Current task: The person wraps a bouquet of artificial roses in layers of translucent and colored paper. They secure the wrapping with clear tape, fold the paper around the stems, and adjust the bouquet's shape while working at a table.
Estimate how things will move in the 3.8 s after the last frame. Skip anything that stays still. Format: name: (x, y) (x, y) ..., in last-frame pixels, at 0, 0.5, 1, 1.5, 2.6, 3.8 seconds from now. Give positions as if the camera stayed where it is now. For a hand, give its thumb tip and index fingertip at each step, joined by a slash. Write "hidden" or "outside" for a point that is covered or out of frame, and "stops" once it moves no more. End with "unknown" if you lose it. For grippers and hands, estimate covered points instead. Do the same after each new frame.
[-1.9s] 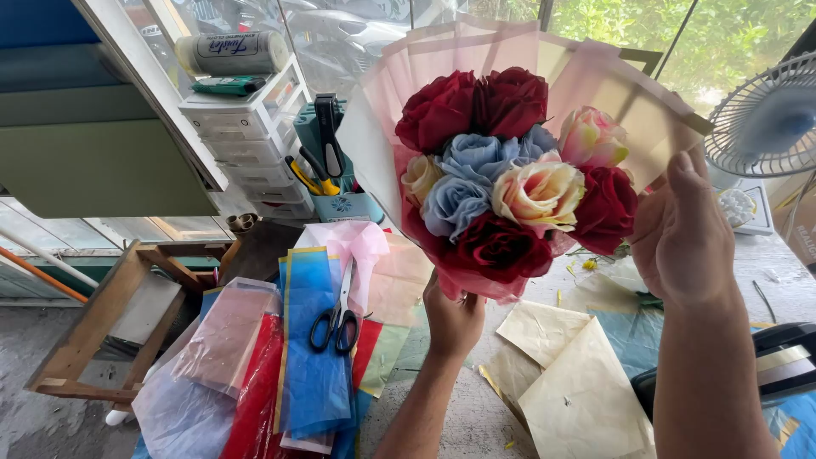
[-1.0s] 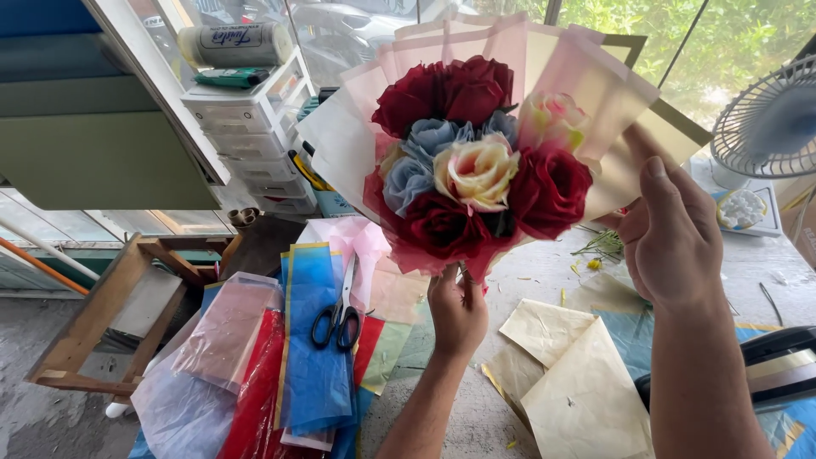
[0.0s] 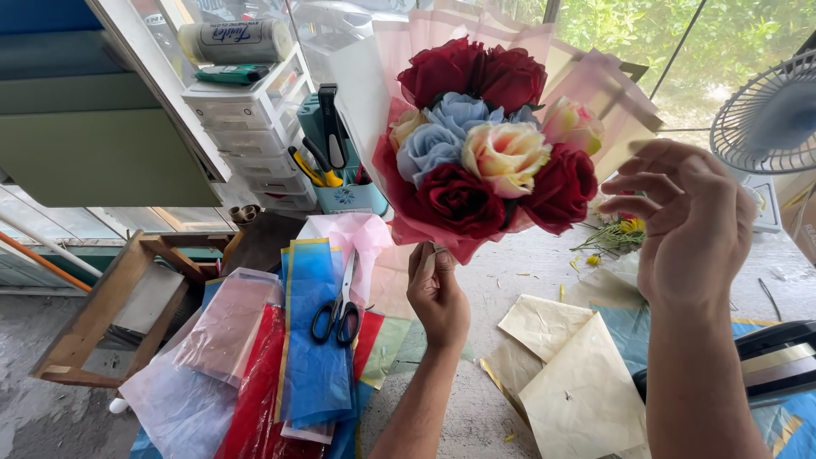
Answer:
paper-wrapped bouquet of artificial roses: (485, 140) (460, 135) (481, 124) (481, 133) (362, 148) (395, 129)
left hand: (442, 254)/(452, 249) (447, 253)/(461, 249) (438, 248)/(453, 246) (453, 256)/(447, 246) (447, 249)/(436, 228) (461, 256)/(444, 240)
right hand: (684, 163)/(647, 151) (477, 242)/(472, 210) (455, 253)/(456, 218) (477, 263)/(466, 235) (448, 249)/(457, 225) (466, 245)/(461, 227)

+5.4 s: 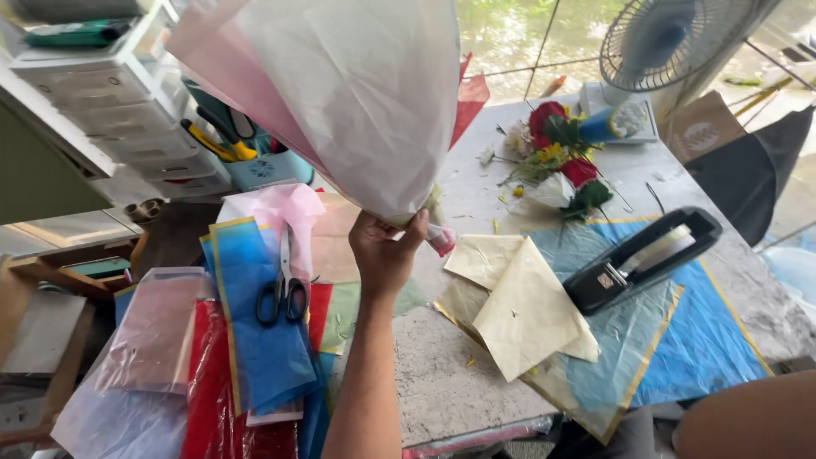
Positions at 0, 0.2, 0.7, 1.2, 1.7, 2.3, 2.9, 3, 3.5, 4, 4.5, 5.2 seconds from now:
paper-wrapped bouquet of artificial roses: (351, 102) (341, 102) (340, 98) (350, 99) (359, 96) (369, 99) (371, 104) (373, 103) (357, 101) (360, 104) (416, 93) (411, 95)
strip of clear tape: hidden hidden hidden (644, 258) (619, 273) (606, 274) (545, 287) (551, 283) (477, 252) (439, 221) (447, 220) (437, 220)
left hand: (423, 213)/(412, 200) (424, 215)/(410, 203) (421, 218)/(407, 206) (428, 218)/(414, 207) (430, 219)/(416, 208) (435, 222)/(423, 210) (437, 221)/(426, 211) (437, 221)/(427, 211) (434, 220)/(421, 201) (435, 218)/(421, 203) (449, 223)/(427, 200) (449, 225)/(428, 203)
right hand: (725, 279)/(712, 244) (671, 273)/(656, 263) (653, 271)/(618, 267) (659, 276)/(628, 266) (614, 289)/(600, 288) (596, 286)/(581, 288) (559, 287)/(546, 291) (558, 286)/(544, 291) (489, 259)/(489, 262) (451, 226)/(455, 233) (454, 228)/(448, 226) (446, 224)/(453, 220)

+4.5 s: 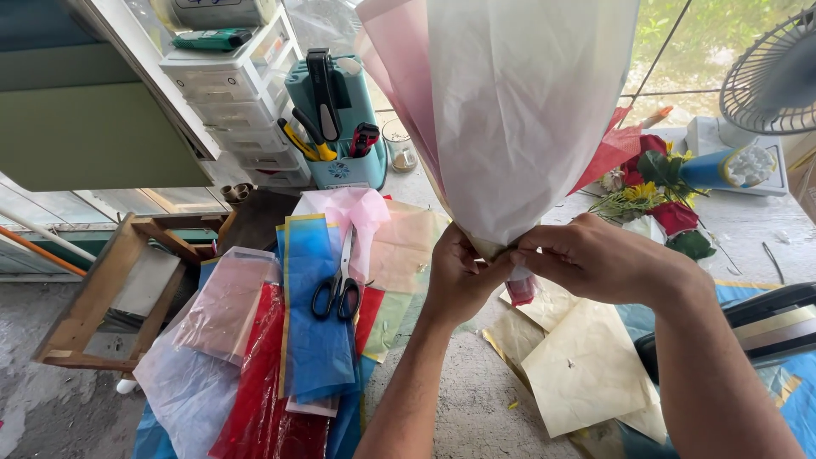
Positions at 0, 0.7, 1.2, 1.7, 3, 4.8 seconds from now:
paper-wrapped bouquet of artificial roses: (504, 115) (497, 117) (511, 115) (494, 111) (432, 107) (450, 123)
strip of clear tape: (513, 252) (502, 252) (501, 250) (509, 245) (510, 229) hidden
left hand: (514, 255)/(495, 227) (514, 258)/(495, 230) (515, 259)/(496, 237) (511, 253)/(492, 231) (496, 249)/(478, 223) (509, 249)/(497, 232)
right hand: (519, 264)/(513, 259) (511, 257)/(519, 254) (513, 251)/(547, 255) (521, 247)/(527, 230) (516, 234)/(528, 240) unknown

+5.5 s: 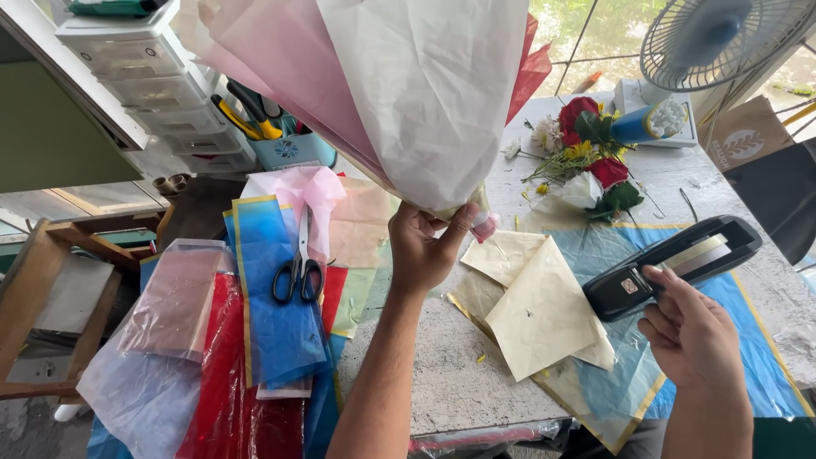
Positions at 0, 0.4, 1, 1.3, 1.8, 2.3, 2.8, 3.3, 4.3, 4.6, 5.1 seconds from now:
paper-wrapped bouquet of artificial roses: (395, 89) (405, 88) (398, 79) (424, 79) (413, 74) (445, 79) (418, 73) (411, 70) (358, 67) (314, 102) (333, 102)
strip of clear tape: (660, 268) (665, 281) (595, 298) (526, 242) (485, 208) (490, 212) (486, 205) (482, 208) hidden hidden hidden
left hand: (470, 210)/(456, 193) (473, 211)/(459, 195) (474, 212)/(460, 195) (477, 216)/(461, 195) (475, 214)/(459, 193) (483, 216)/(471, 196) (486, 218)/(471, 202) (482, 216)/(470, 202) (454, 205)/(436, 185) (437, 198)/(408, 169) (429, 205)/(422, 180)
right hand: (679, 275)/(650, 271) (657, 302)/(639, 302) (609, 306)/(591, 307) (539, 247)/(526, 264) (489, 209)/(484, 236) (493, 205)/(485, 224) (484, 203)/(486, 236) (481, 211)/(497, 241) (463, 215)/(449, 206) (441, 216)/(436, 178) (434, 229)/(443, 159)

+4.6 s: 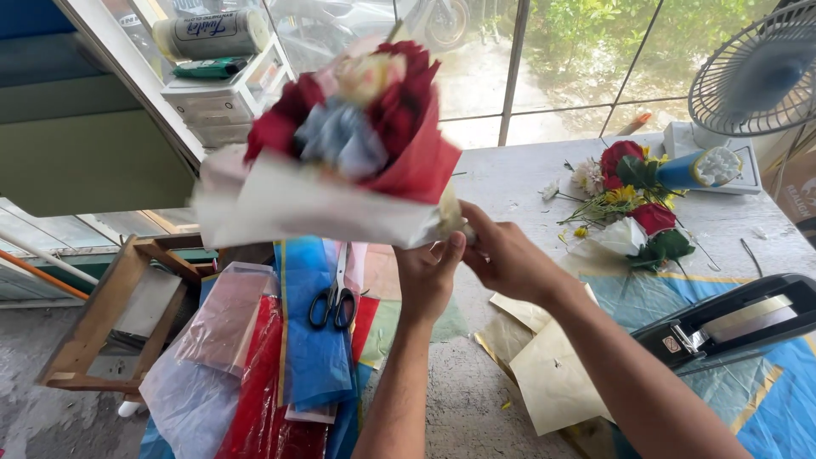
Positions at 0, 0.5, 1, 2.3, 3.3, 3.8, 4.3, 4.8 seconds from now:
paper-wrapped bouquet of artificial roses: (351, 147) (368, 146) (470, 154) (495, 137) (477, 110) (479, 142) (477, 183) (474, 186)
left hand: (456, 236)/(431, 207) (449, 241)/(445, 216) (463, 276)/(454, 242) (496, 257)/(426, 245) (533, 190)/(504, 194) (346, 121)/(293, 100) (352, 145)/(350, 90) (270, 147)/(290, 105)
right hand: (460, 252)/(457, 216) (452, 264)/(465, 198) (473, 272)/(461, 239) (471, 234)/(475, 228) (469, 218)/(474, 207) (473, 244)/(471, 243) (469, 260)/(457, 242) (475, 263)/(465, 242)

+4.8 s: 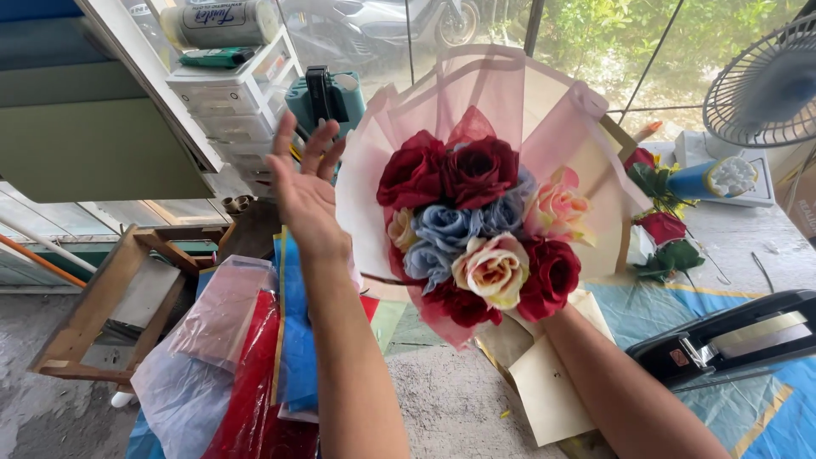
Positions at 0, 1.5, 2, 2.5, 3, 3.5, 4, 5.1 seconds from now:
paper-wrapped bouquet of artificial roses: (485, 204) (489, 178) (509, 178) (508, 220) (494, 223) (482, 213) (483, 201) (505, 199)
left hand: (277, 163)/(299, 118) (455, 295)/(441, 287) (456, 285)/(442, 286) (474, 319)/(457, 278) (481, 330)/(457, 292) (455, 311)/(452, 296) stops
right hand: (482, 284)/(472, 262) (464, 274)/(459, 258) (466, 282)/(454, 259) (463, 279)/(452, 253) (493, 313)/(487, 286) (455, 293)/(452, 262) (457, 290)/(455, 263) (468, 292)/(466, 274)

